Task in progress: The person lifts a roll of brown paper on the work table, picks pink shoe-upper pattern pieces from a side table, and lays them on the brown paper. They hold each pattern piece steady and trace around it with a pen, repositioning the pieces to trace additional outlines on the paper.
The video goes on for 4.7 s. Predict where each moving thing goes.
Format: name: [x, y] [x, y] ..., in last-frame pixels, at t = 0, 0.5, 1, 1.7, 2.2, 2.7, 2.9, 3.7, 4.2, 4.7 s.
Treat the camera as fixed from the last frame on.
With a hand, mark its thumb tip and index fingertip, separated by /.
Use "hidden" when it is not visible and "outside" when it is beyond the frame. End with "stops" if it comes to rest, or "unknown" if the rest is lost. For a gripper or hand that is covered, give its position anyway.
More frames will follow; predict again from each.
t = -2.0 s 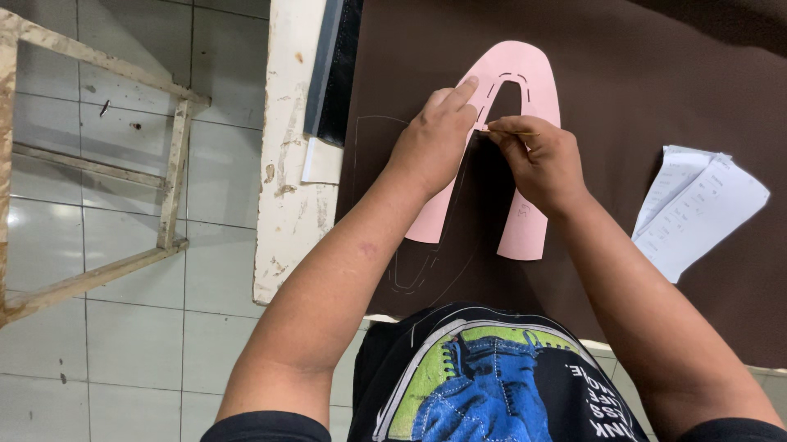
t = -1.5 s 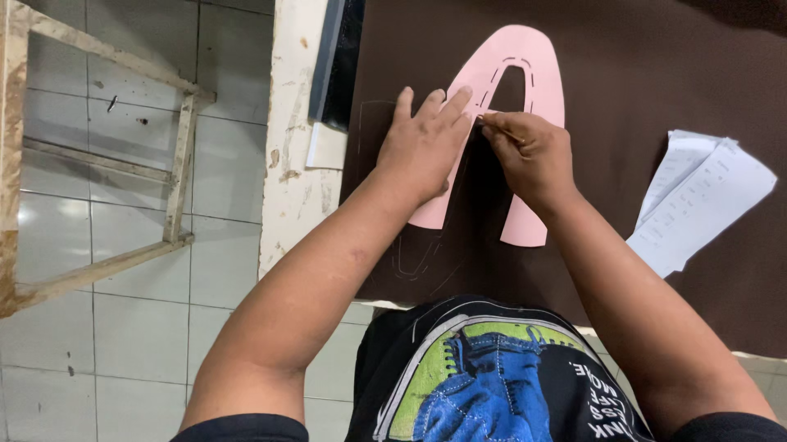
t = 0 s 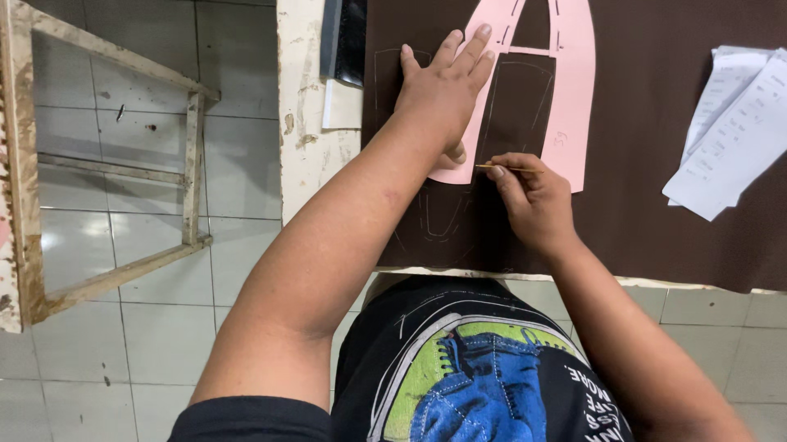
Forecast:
thin gold pen: [509, 168] [502, 187] [479, 197] [490, 192] [583, 109] [531, 28] [524, 35] outside outside outside
right hand: [496, 170]/[494, 162] [488, 189]/[486, 182] [461, 197]/[457, 188] [485, 194]/[482, 186] [567, 106]/[570, 98] [536, 27]/[537, 24] [515, 31]/[521, 23] outside outside outside

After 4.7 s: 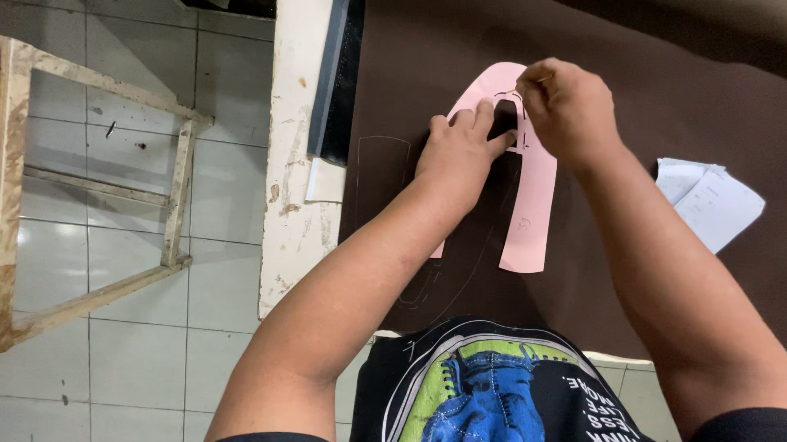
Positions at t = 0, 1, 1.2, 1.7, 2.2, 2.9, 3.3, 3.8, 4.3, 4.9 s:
pink U-shaped shoe pattern piece: [537, 160] [537, 160] [537, 160] [537, 160] [537, 160] [537, 160] [537, 160] [537, 160] [493, 175] [420, 178]
thin gold pen: [521, 90] [555, 98] [550, 114] [546, 135] [562, 146] [536, 142] [511, 137] [553, 128] [537, 227] [561, 92]
left hand: [468, 167]/[512, 130] [470, 171]/[519, 130] [469, 174]/[520, 132] [469, 175]/[519, 131] [467, 174]/[519, 130] [456, 155]/[467, 139] [443, 171]/[457, 155] [446, 171]/[457, 146] [404, 217]/[384, 197] [320, 214]/[305, 203]
right hand: [522, 84]/[529, 80] [543, 97]/[549, 95] [538, 112]/[546, 109] [540, 135]/[547, 131] [553, 147]/[552, 143] [525, 143]/[524, 137] [498, 139]/[495, 133] [534, 138]/[525, 140] [531, 235]/[514, 231] [554, 83]/[541, 82]

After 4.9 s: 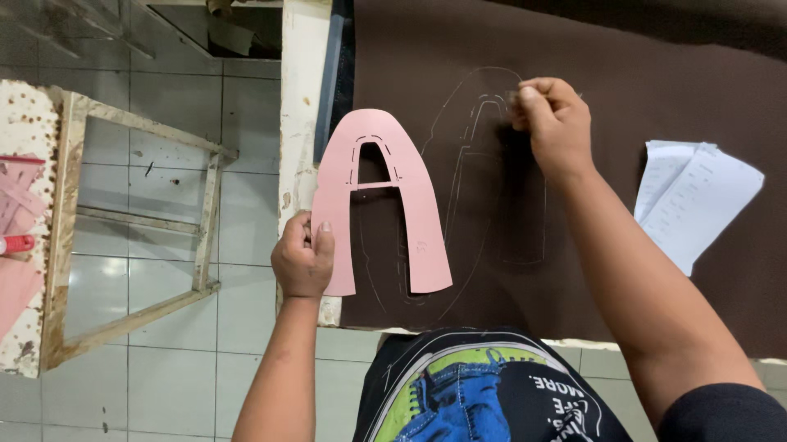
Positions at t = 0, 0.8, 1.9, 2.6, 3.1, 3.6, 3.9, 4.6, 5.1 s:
pink U-shaped shoe pattern piece: [416, 184] [416, 186] [385, 178] [386, 186] [394, 177] [485, 244] [445, 248] [734, 145] [616, 243]
thin gold pen: [536, 93] [526, 84] [455, 333] [452, 334] [511, 291] [531, 268] [598, 256] [760, 228] [512, 224]
left hand: [327, 224]/[313, 216] [332, 229]/[316, 221] [311, 220]/[303, 221] [313, 218]/[305, 220] [304, 212]/[304, 212] [385, 270]/[387, 267] [366, 294]/[369, 285] [355, 332]/[352, 319] [391, 314]/[371, 284]
right hand: [529, 86]/[517, 87] [514, 76]/[505, 69] [443, 336]/[443, 328] [441, 339]/[442, 332] [510, 301]/[500, 274] [509, 279]/[516, 251] [508, 281]/[498, 276] [726, 221]/[744, 203] [504, 244]/[503, 208]

